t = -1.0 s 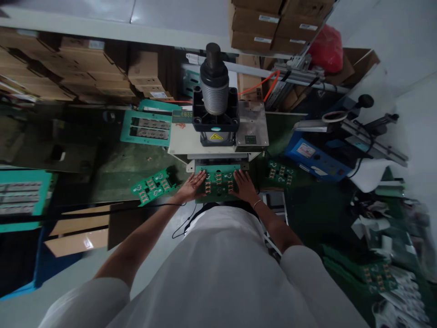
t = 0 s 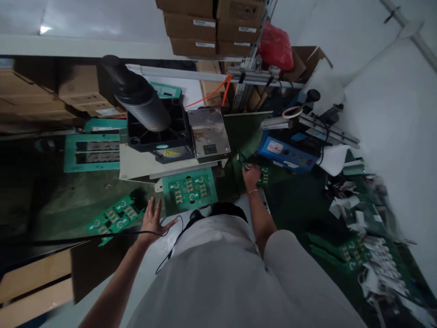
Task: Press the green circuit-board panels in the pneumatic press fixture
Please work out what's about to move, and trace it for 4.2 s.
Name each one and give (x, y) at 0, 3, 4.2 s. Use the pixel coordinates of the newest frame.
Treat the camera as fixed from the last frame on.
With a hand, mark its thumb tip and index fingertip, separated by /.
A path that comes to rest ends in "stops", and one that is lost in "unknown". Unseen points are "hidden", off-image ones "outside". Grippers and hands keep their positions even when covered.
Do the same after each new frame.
green circuit-board panel: (189, 190) (167, 203) (119, 213)
green circuit-board panel: hidden (234, 187) (194, 198)
left hand: (174, 217)/(159, 198) (168, 215)/(168, 190) (177, 214)/(178, 193)
right hand: (243, 167)/(246, 165) (232, 193)/(235, 197) (203, 206)/(206, 186)

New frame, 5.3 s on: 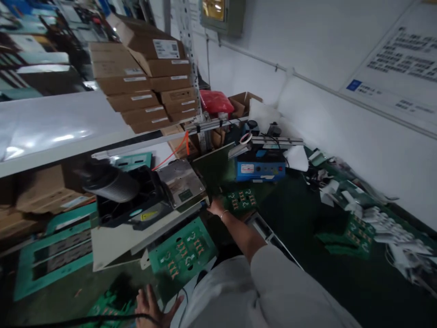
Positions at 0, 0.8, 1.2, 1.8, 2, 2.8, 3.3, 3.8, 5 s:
green circuit-board panel: (183, 252) hidden hidden hidden hidden (184, 250) (145, 289) outside (102, 320)
green circuit-board panel: hidden (239, 198) (239, 198) (239, 198) (239, 198) (242, 209) (226, 231) (181, 266) (181, 253)
left hand: (178, 299)/(141, 285) (187, 290)/(160, 267) (189, 286)/(160, 268) (185, 281)/(162, 265) (184, 282)/(160, 263) (189, 263)/(186, 240) (149, 308)/(137, 277) outside (170, 282)/(162, 260)

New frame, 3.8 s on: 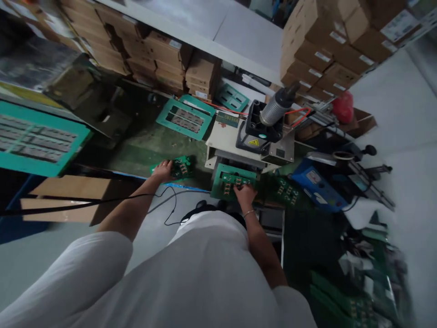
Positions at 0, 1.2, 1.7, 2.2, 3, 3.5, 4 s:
green circuit-board panel: (172, 168) (181, 165) stops
green circuit-board panel: (236, 183) (245, 177) (245, 177) (245, 177) hidden hidden hidden
left hand: (176, 175)/(175, 161) (215, 185)/(218, 169) (209, 192)/(214, 173) (218, 196)/(220, 179) (219, 192)/(218, 193) (214, 189)/(214, 187) (224, 172)/(222, 168)
right hand: (236, 186)/(240, 189) (258, 170)/(263, 170) (259, 162)/(260, 164) unknown

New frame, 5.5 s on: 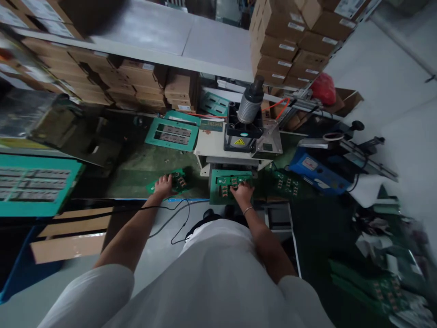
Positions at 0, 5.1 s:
green circuit-board panel: (234, 185) (202, 181)

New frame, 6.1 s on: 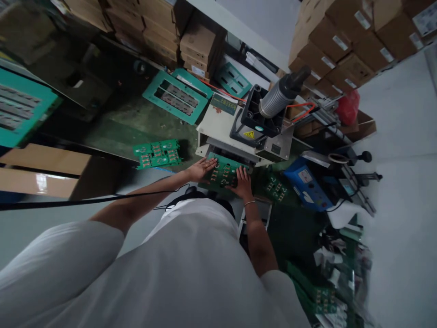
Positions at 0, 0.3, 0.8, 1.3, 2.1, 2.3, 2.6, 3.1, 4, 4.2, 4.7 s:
green circuit-board panel: (225, 174) (225, 175) (227, 172) (227, 172) hidden hidden hidden hidden (226, 176) (193, 160) (156, 153)
green circuit-board panel: hidden hidden hidden hidden (278, 184) (278, 184) (273, 184) (261, 185) (258, 187) (252, 186) (226, 176)
left hand: (209, 182)/(217, 164) (209, 181)/(216, 164) (208, 180)/(212, 162) (208, 177)/(208, 158) (208, 180)/(206, 163) (207, 177)/(205, 161) (208, 170)/(209, 159) (212, 168)/(214, 160) (220, 185)/(232, 171) (192, 172)/(196, 152) (179, 163)/(176, 145)
right hand: (226, 183)/(236, 170) (229, 186)/(236, 172) (255, 163)/(255, 164) (268, 174)/(269, 174) (277, 188)/(279, 192) (278, 188)/(279, 193) (270, 189)/(271, 193) (258, 188)/(260, 192) (256, 189)/(257, 193) (249, 188)/(252, 193) (224, 177)/(230, 178)

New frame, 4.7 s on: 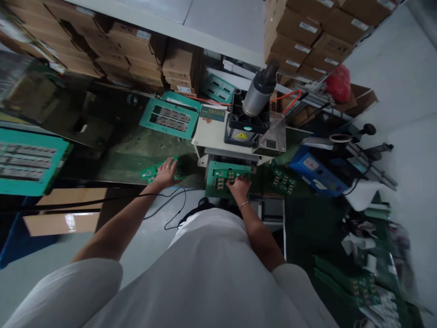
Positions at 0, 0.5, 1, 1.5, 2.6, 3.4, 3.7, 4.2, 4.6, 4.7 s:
green circuit-board panel: (231, 179) (230, 179) (229, 177) (229, 177) hidden hidden (232, 162) (228, 179) (167, 170) (166, 171)
green circuit-board panel: hidden hidden hidden hidden (283, 177) (270, 184) (267, 186) (266, 187) (243, 182) (239, 181)
left hand: (184, 177)/(178, 161) (215, 188)/(219, 171) (213, 188)/(216, 171) (212, 184)/(214, 168) (213, 182)/(212, 167) (221, 173)/(222, 164) (225, 174)/(228, 165) (227, 191)/(236, 174) (174, 181)/(171, 163) (172, 181)/(168, 164)
right hand: (228, 181)/(235, 181) (235, 188)/(241, 173) unknown

